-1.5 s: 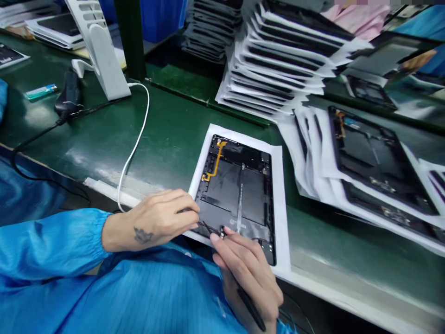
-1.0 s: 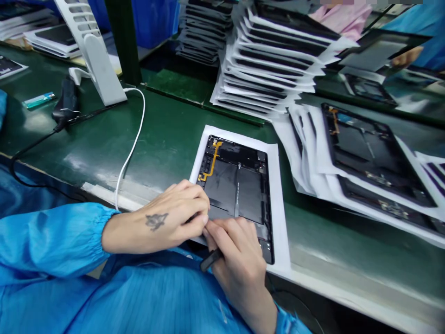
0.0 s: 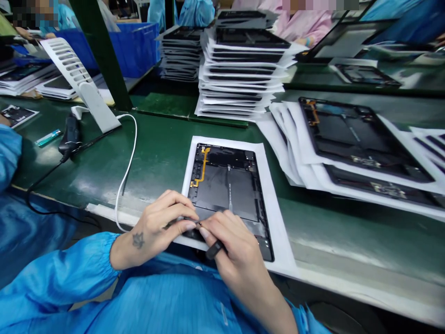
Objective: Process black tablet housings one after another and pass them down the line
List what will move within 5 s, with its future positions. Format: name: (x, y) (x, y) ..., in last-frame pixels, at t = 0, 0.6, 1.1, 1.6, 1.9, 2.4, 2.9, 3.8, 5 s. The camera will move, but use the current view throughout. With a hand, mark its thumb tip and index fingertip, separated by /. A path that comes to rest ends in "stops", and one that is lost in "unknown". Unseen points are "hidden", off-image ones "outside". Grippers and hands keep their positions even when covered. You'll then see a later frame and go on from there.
black plastic pry stick: (216, 246) (210, 245) (216, 240) (214, 244) (212, 266) (206, 250) (212, 253) (209, 253) (203, 264)
left hand: (193, 221)/(199, 219) (194, 218)/(192, 222) (191, 218)/(195, 219) (192, 218)/(194, 218) (183, 219)/(184, 221) (185, 223)/(189, 224) (191, 221)/(192, 221) (190, 223)/(194, 220) (183, 224)/(187, 225)
right hand: (206, 227)/(198, 238) (207, 226)/(200, 237) (206, 223)/(196, 230) (205, 224)/(194, 227) (203, 238)/(192, 228) (197, 226)/(191, 236) (198, 225)/(193, 231) (204, 229)/(192, 232) (200, 236)/(187, 225)

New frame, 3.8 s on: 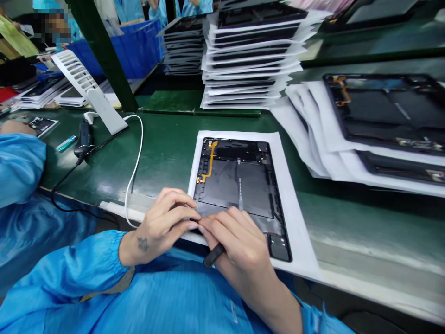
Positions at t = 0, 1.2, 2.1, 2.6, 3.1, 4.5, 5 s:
black plastic pry stick: (217, 250) (211, 261) hidden hidden (226, 234) hidden (271, 286)
left hand: (195, 219)/(199, 216) (189, 220)/(193, 221) (180, 225)/(191, 218) (197, 231)/(207, 201) (198, 230)/(207, 203) (192, 229)/(200, 199) (175, 224)/(191, 218)
right hand: (212, 225)/(199, 229) (207, 233)/(194, 222) (215, 237)/(205, 208) (219, 228)/(194, 216) (214, 230)/(194, 221) (210, 227)/(193, 222) (248, 276)/(214, 243)

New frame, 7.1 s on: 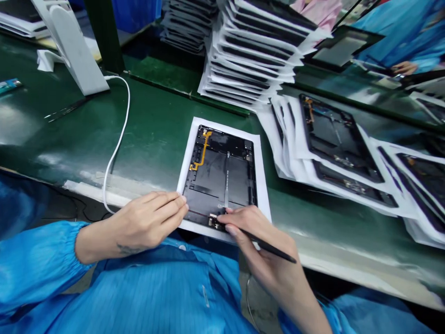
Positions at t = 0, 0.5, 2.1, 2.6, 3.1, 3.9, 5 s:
black tablet housing on white sheet: (222, 176) (222, 176) (217, 171) outside outside outside outside
black tablet housing on white sheet: (337, 135) (337, 135) (337, 135) (337, 135) (337, 135) (336, 128) (230, 172)
black plastic pry stick: (256, 239) (239, 267) (188, 243) (224, 227) (269, 197) (333, 157) hidden
left hand: (175, 216)/(188, 207) (202, 219)/(204, 214) (209, 144)/(202, 150) outside outside (300, 149)/(294, 152) (231, 161)/(213, 146)
right hand: (223, 224)/(213, 223) (219, 238)/(208, 231) (207, 224)/(189, 221) (221, 207)/(214, 213) unknown

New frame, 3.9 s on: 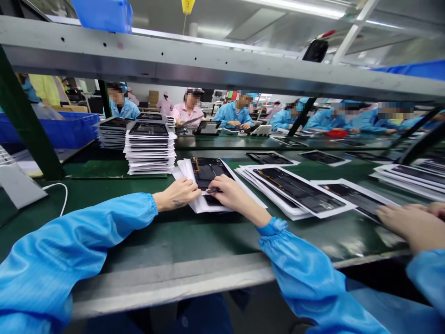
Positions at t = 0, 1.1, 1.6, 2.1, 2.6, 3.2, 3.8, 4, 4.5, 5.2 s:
black tablet housing on white sheet: (211, 173) (153, 226) (151, 235) stops
black plastic pry stick: (211, 191) (258, 286) (154, 333) (137, 325) (125, 307) (129, 311) (123, 332) (123, 331) hidden hidden
left hand: (194, 193)/(194, 195) (134, 220)/(133, 211) (106, 277)/(118, 276) (111, 286)/(115, 287) (106, 274)/(109, 278) (106, 280)/(111, 279) (93, 298)/(103, 287) (92, 308)/(105, 291) (101, 295)/(114, 270) (115, 302)/(124, 261)
right hand: (206, 192)/(209, 191) (236, 276)/(211, 261) (138, 311)/(116, 304) (133, 306)/(111, 292) (126, 278)/(114, 292) (126, 282)/(113, 281) (122, 297)/(112, 292) (118, 303)/(112, 293) (131, 279)/(115, 274) (129, 285)/(113, 286)

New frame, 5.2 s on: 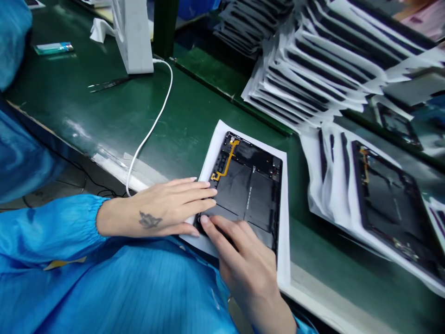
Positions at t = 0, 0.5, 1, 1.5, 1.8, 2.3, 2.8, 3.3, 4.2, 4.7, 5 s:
black plastic pry stick: hidden hidden (304, 318) (231, 308) (248, 315) (255, 252) (251, 263) (285, 288) (294, 330) (205, 269) (206, 244)
left hand: (201, 234)/(217, 204) (200, 233)/(215, 205) (185, 222)/(202, 205) (187, 225)/(202, 221) (190, 223)/(206, 220) (200, 245)/(211, 224) (190, 234)/(203, 225) (204, 231)/(206, 224) (203, 217)/(220, 212) (194, 164)/(193, 162) (253, 146)/(237, 148)
right hand: (220, 233)/(201, 219) (209, 236)/(200, 229) (259, 256)/(277, 232) (209, 257)/(208, 245) (231, 264)/(232, 253) (227, 228)/(216, 230) (219, 235)/(210, 236) (248, 256)/(240, 255) (250, 273)/(235, 262) (228, 246)/(204, 239) (225, 229)/(208, 222)

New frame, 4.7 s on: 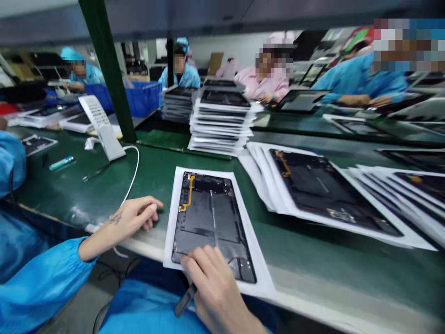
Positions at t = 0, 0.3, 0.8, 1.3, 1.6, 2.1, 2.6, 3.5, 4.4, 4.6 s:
black tablet housing on white sheet: (211, 220) (209, 210) (221, 144) (231, 89) (227, 97) stops
black tablet housing on white sheet: (323, 187) (323, 187) (323, 187) (323, 187) (312, 180) (317, 184) (318, 186) (215, 221) stops
black plastic pry stick: (188, 296) (180, 268) (231, 264) (255, 277) (335, 219) (325, 228) (319, 225) outside (212, 308) (232, 320)
left hand: (161, 205)/(165, 205) (191, 182)/(189, 185) unknown
right hand: (200, 264)/(183, 268) (191, 248)/(176, 247) (225, 243)/(215, 238) (257, 248)/(244, 239) (351, 216)/(318, 205) (318, 214)/(301, 215) (324, 215)/(304, 218) (298, 328)/(264, 298) (195, 281)/(182, 258) (209, 282)/(191, 256)

